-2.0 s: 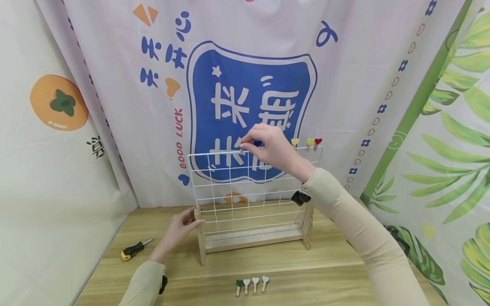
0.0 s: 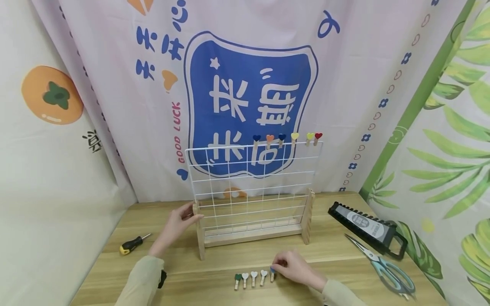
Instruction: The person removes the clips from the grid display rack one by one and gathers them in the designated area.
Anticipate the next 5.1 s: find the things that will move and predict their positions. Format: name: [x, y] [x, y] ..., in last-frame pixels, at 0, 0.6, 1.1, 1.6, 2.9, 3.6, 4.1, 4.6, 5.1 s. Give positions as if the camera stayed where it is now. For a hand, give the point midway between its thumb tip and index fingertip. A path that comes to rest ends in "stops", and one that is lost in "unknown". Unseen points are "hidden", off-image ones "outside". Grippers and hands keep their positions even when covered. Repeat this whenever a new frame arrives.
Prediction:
navy heart clip: [256, 139] [256, 139] [256, 139] [256, 139] [256, 142] [263, 169] [274, 224] [279, 255] [281, 274]
right hand: [265, 266] [263, 270] [263, 247] [260, 181] [248, 141] [256, 167] [266, 221] [271, 253] [272, 267]

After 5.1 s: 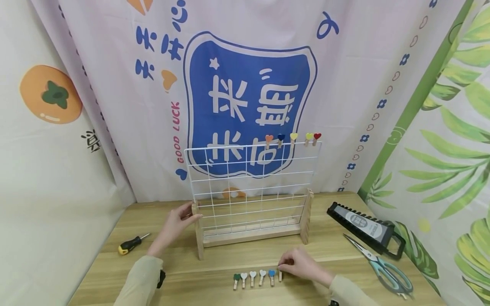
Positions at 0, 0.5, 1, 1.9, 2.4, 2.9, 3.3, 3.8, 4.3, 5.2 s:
orange heart clip: [269, 139] [269, 139] [269, 139] [269, 139] [268, 142] [268, 143] [271, 141] [280, 197] [283, 240] [288, 274]
right hand: [271, 267] [269, 270] [269, 254] [268, 135] [259, 139] [260, 142] [264, 141] [273, 195] [274, 238] [277, 268]

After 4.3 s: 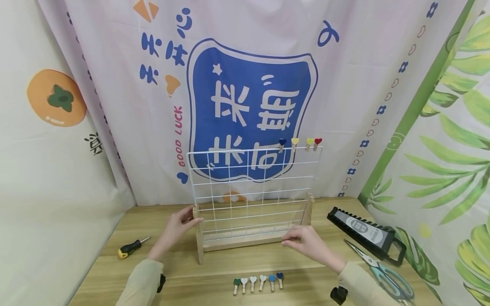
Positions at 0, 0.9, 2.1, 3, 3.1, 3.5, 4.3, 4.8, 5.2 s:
orange heart clip: [284, 244] [289, 278] stops
navy heart clip: [282, 144] [282, 144] [282, 144] [282, 144] [282, 144] [281, 145] [283, 142] [288, 179] [291, 227]
right hand: [275, 242] [278, 272] [281, 241] [278, 138] [277, 138] [273, 143] [278, 139] [281, 179] [285, 224]

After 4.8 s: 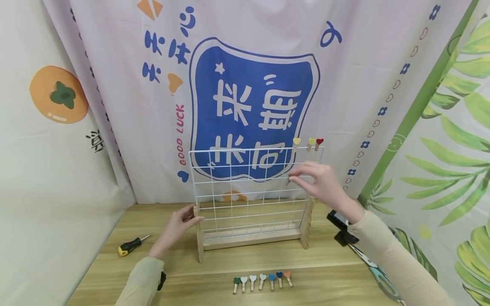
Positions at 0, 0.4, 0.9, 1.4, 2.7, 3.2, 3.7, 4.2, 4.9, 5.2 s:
navy heart clip: [290, 178] [292, 226] [297, 264] [296, 276] stops
right hand: [283, 178] [286, 223] [288, 258] [286, 270] [288, 241] [296, 170] [291, 138] [289, 142] [291, 140] [292, 151]

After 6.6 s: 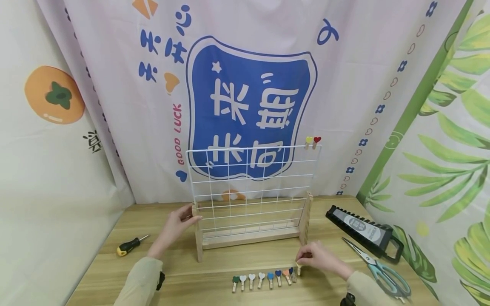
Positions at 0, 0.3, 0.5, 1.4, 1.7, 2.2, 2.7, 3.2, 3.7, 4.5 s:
yellow heart clip: [309, 141] [309, 141] [309, 141] [309, 141] [309, 141] [309, 141] [308, 142] [308, 143] [311, 140] [303, 219]
right hand: [289, 261] [289, 265] [288, 266] [291, 237] [303, 190] [312, 134] [300, 139] [301, 140] [305, 136] [297, 217]

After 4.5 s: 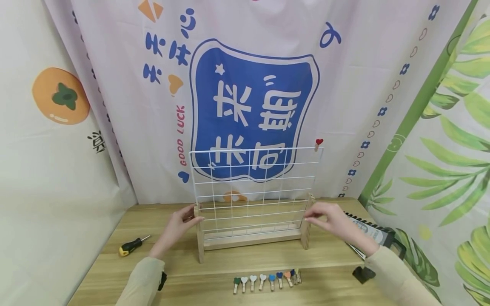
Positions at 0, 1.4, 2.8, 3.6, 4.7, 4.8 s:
yellow heart clip: [305, 220] [304, 273] stops
red heart clip: [318, 144] [318, 144] [318, 143] [318, 146] [316, 212] [314, 220]
right hand: [298, 219] [293, 267] [314, 140] [313, 143] [310, 208] [308, 217]

